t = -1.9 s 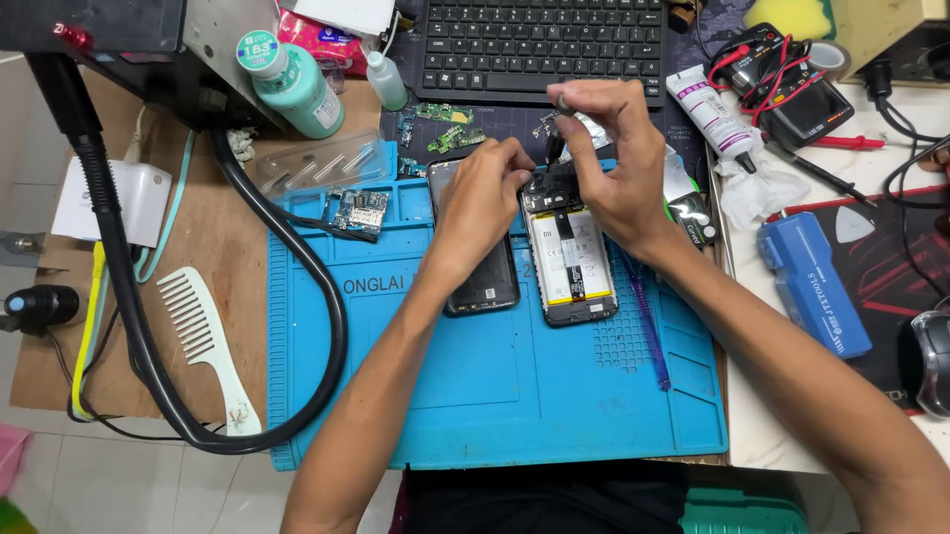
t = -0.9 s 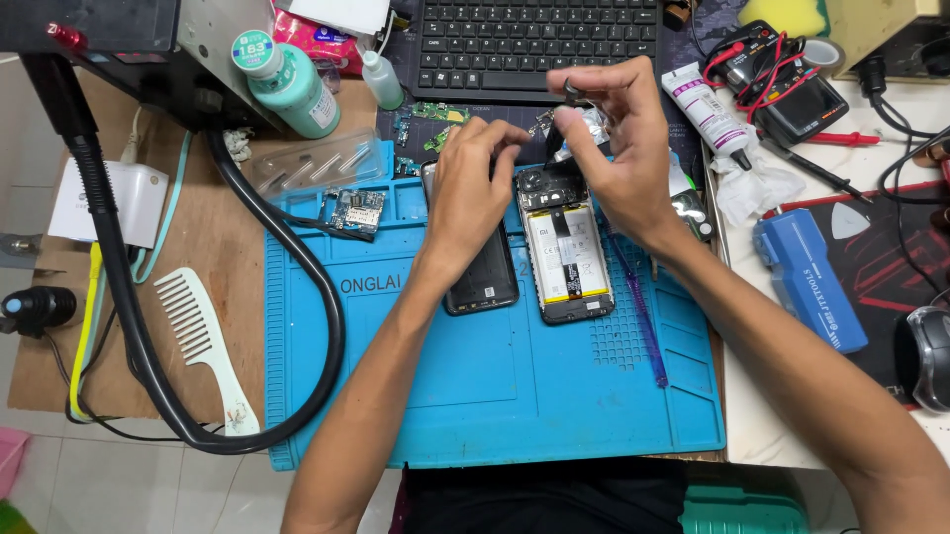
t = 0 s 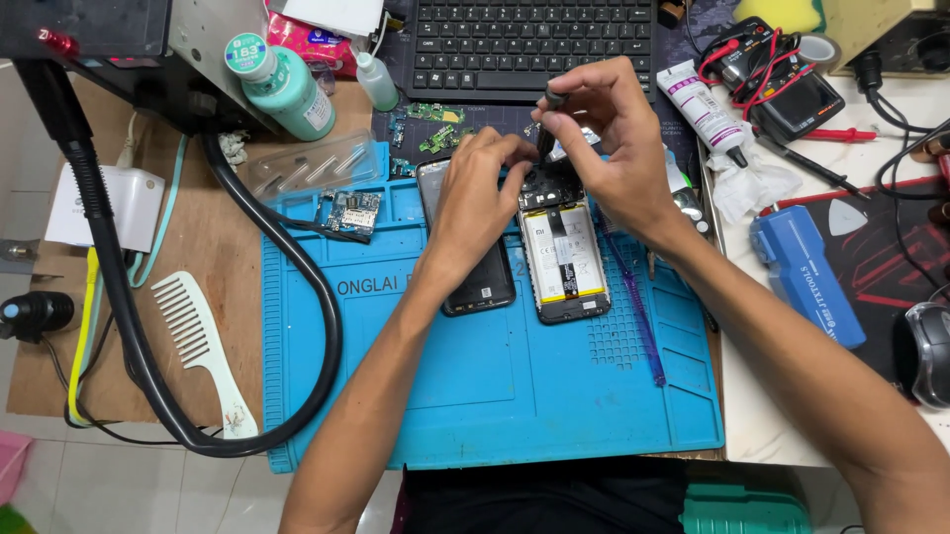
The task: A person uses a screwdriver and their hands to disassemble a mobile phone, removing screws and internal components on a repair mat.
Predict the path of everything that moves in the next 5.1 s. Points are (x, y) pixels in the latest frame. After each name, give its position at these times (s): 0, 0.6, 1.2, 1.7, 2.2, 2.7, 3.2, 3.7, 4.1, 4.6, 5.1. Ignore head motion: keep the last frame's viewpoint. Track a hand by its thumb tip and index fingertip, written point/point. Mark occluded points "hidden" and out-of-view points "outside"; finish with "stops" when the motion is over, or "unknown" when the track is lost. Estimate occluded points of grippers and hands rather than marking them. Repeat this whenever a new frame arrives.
black precision screwdriver: (546, 131) (573, 107) (566, 119) (590, 138) (616, 165) (615, 171) (620, 169) (606, 178) (616, 174) (601, 182) (604, 178)
left hand: (528, 163)/(537, 157) (535, 155)/(534, 160) (472, 242)/(470, 250) (513, 257)/(474, 251) (545, 207)/(542, 157) (542, 207)/(535, 160) stops
right hand: (549, 114)/(557, 88) (582, 74)/(608, 50) (568, 87)/(600, 64) (603, 103)/(638, 89) (626, 146)/(656, 133) (618, 159)/(655, 145) (629, 150)/(662, 145) (614, 166)/(635, 168) (630, 154)/(661, 146) (606, 171)/(627, 173) (589, 175)/(621, 163)

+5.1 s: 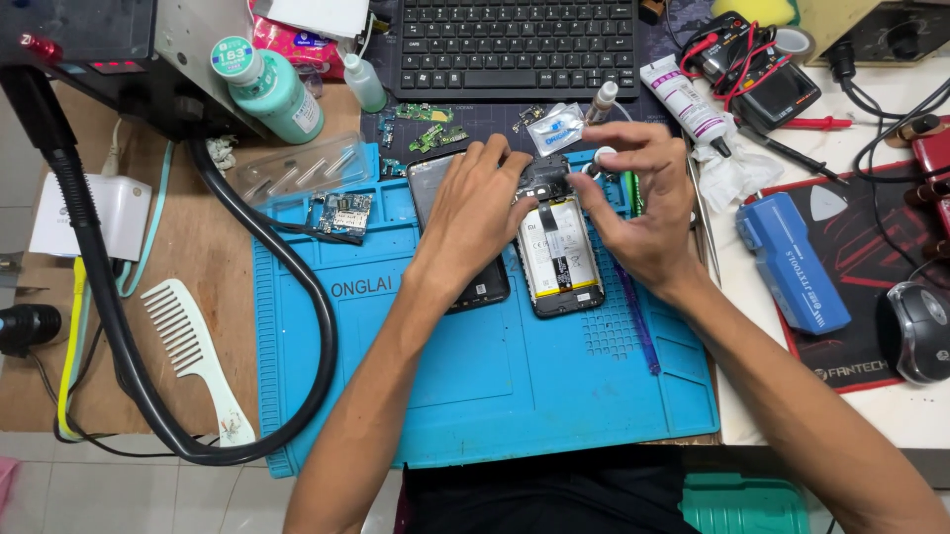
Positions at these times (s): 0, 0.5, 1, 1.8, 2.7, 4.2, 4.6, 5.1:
black precision screwdriver: (592, 169) (593, 168) (589, 169) (599, 164) (594, 164) (591, 152) (597, 150) (612, 149)
right hand: (577, 167)/(609, 153) (602, 154)/(622, 141) (597, 159)/(605, 141) (594, 165)/(614, 138) (610, 156)/(619, 131) (586, 167)/(602, 118) (583, 166)/(612, 113) (590, 165)/(637, 111)

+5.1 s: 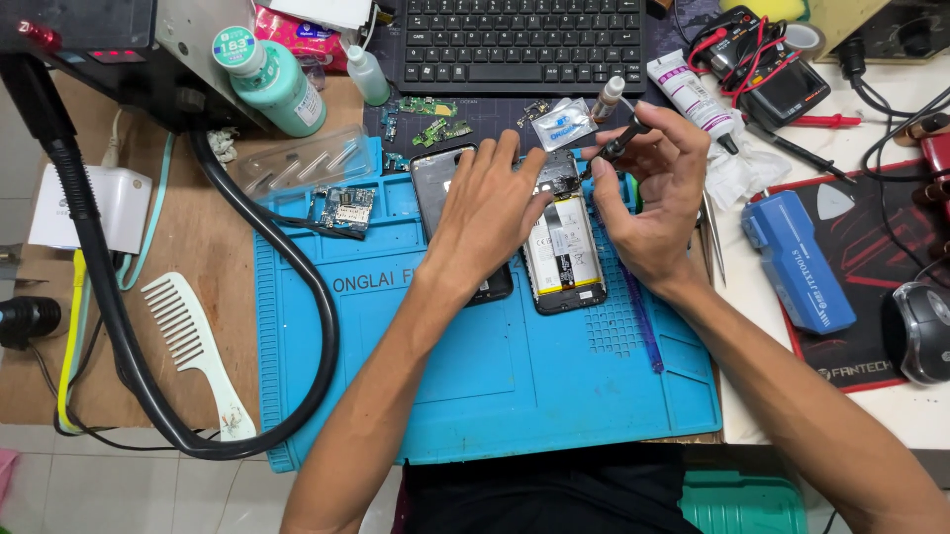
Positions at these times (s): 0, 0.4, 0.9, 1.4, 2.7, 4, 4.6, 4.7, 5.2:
black precision screwdriver: (619, 144) (638, 139) (642, 141) (647, 137) (600, 170) (599, 183) (517, 180) (498, 185) (541, 172)
small black motherboard cover plate: (555, 177) (555, 177) (555, 177) (555, 177) (552, 174) (547, 165) (455, 182) (445, 188) (438, 182)
left hand: (540, 197)/(538, 165) (547, 192)/(541, 162) (576, 196)/(569, 178) (566, 179)/(558, 182) (536, 194)/(532, 162) (565, 171)/(560, 138) (421, 83)/(413, 96) (394, 77)/(396, 93) (438, 94)/(438, 118)
right hand: (596, 161)/(646, 106) (624, 145)/(688, 103) (625, 148)/(700, 107) (634, 144)/(709, 105) (583, 164)/(564, 136) (564, 174)/(562, 163) (489, 212)/(482, 153) (474, 213)/(462, 161) (529, 176)/(509, 141)

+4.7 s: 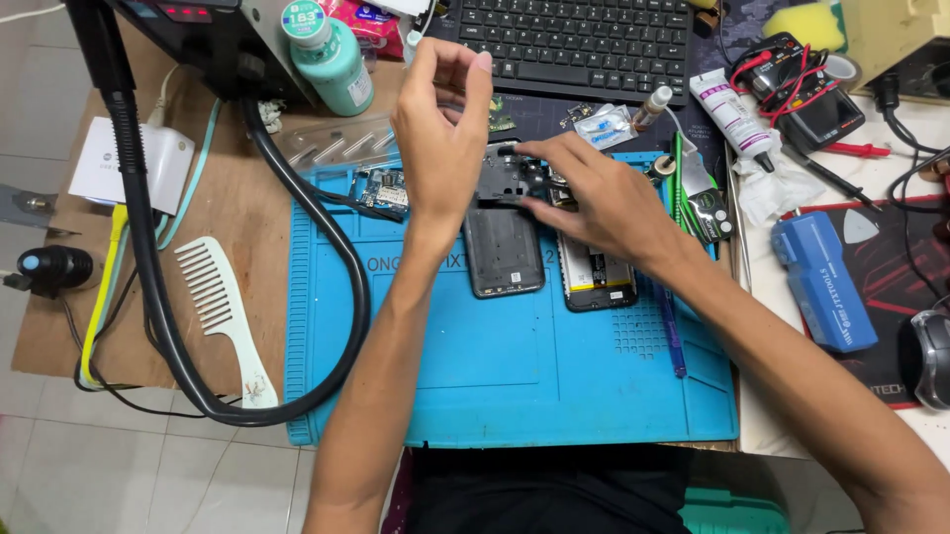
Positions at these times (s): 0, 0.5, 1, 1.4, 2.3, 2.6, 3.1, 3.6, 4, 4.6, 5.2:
black precision screwdriver: (552, 178) (594, 170) (660, 175) (650, 187) (711, 162) (718, 168) (721, 172) (712, 175) (731, 162) stops
opened phone body with exposed battery: (594, 242) (594, 242) (594, 242) (594, 235) (616, 210) stops
small black motherboard cover plate: (505, 175) (518, 163) (533, 149) stops
left hand: (482, 59)/(479, 75) (518, 81)/(514, 104) (579, 156)/(578, 148) (577, 157)/(583, 150) (628, 174)/(638, 150) (622, 168)/(628, 148) (619, 170)/(630, 148) (618, 172)/(625, 148) (626, 183)/(640, 147) stops
right hand: (524, 204)/(520, 151) (581, 173)/(566, 136) (647, 172)/(640, 148) (634, 190)/(625, 155) (671, 144)/(672, 126) (670, 144)/(682, 112) (668, 147)/(684, 118) (660, 160)/(675, 123) (672, 147)/(692, 120) stops

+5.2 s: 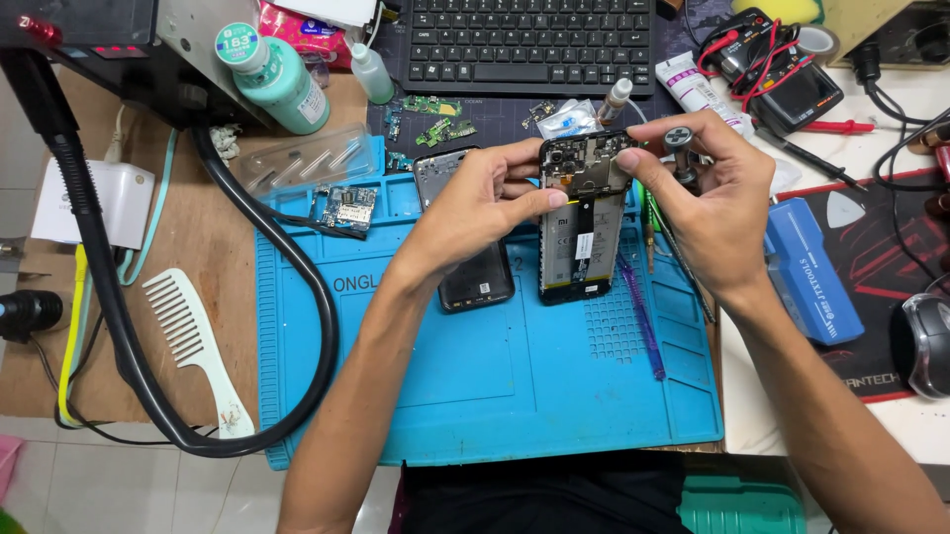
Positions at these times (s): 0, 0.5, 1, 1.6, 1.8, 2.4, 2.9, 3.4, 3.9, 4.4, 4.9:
black precision screwdriver: (684, 163) (668, 174) (663, 182) (656, 169) (657, 163) (668, 148) (666, 162) stops
opened phone body with exposed battery: (580, 217) (577, 223) (574, 224) (580, 239) (586, 247) (600, 246) (592, 242) (591, 243) (597, 240) stops
left hand: (571, 197)/(585, 154) (582, 197)/(592, 175) (582, 182)/(594, 172) (588, 190)/(598, 174) (590, 198)/(600, 181) (560, 195)/(602, 179) (560, 191)/(598, 171) (571, 181)/(604, 167) (571, 179)/(601, 159) (590, 184)/(606, 154) (587, 186)/(603, 152)
right hand: (621, 148)/(637, 124) (612, 154)/(627, 132) (618, 152)/(620, 135) (600, 174)/(602, 172) (606, 176)/(615, 178) (619, 159)/(622, 164) (612, 166)/(616, 167) (615, 164)/(617, 164) (601, 165)/(609, 167) (611, 166)/(622, 167) (609, 168)/(618, 166)

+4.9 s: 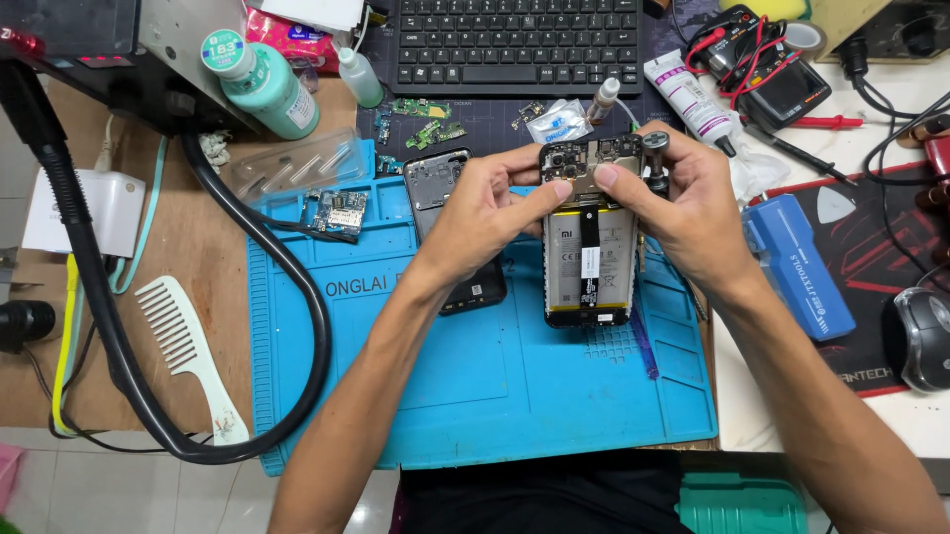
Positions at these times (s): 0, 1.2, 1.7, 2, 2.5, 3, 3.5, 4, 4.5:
black precision screwdriver: (656, 166) (596, 169) (596, 175) (593, 179) (592, 182) (596, 182) (463, 190) (507, 165) (597, 186)
opened phone body with exposed battery: (589, 233) (560, 239) (562, 246) (563, 247) (559, 249) (558, 263) stops
small black motherboard cover plate: (435, 179) (435, 179) (435, 179) (435, 179) (435, 179) (435, 179) (443, 184) (458, 157) (540, 177)
left hand: (576, 187)/(591, 152) (533, 186)/(525, 164) (525, 197)/(526, 173) (529, 196)/(521, 174) (531, 199)/(530, 176) (532, 202)/(529, 181) (383, 107)/(387, 116) (367, 83)/(393, 107) (527, 175)/(542, 153)
right hand: (599, 168)/(608, 165) (576, 170)/(576, 147) (571, 186)/(570, 154) (571, 185)/(567, 157) (570, 188)/(562, 158) (569, 187)/(566, 162) (449, 221)/(438, 171) (480, 171)/(462, 160) (545, 220)/(543, 139)

